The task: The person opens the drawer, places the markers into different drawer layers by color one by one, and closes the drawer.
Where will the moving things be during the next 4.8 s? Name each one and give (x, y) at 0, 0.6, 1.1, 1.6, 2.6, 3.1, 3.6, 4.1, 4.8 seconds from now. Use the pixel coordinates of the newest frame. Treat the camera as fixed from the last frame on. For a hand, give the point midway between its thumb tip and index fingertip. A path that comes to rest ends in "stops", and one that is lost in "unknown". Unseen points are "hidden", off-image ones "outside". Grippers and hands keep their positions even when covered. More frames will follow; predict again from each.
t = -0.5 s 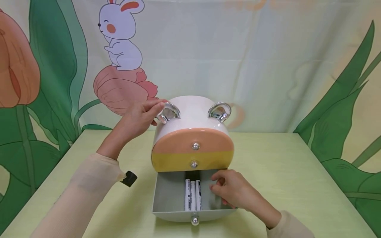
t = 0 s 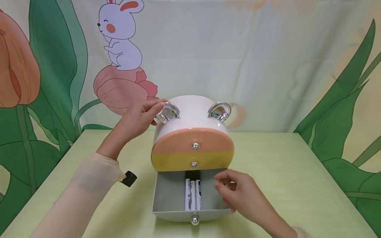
gray-green drawer with silver knob: (194, 200) (194, 200) (194, 200) (194, 200) (195, 199) (196, 193) (193, 192) (193, 189) (194, 182)
right hand: (207, 177) (207, 188) (202, 199) (196, 209) (189, 210) (190, 196) (189, 194) (188, 189) (189, 182)

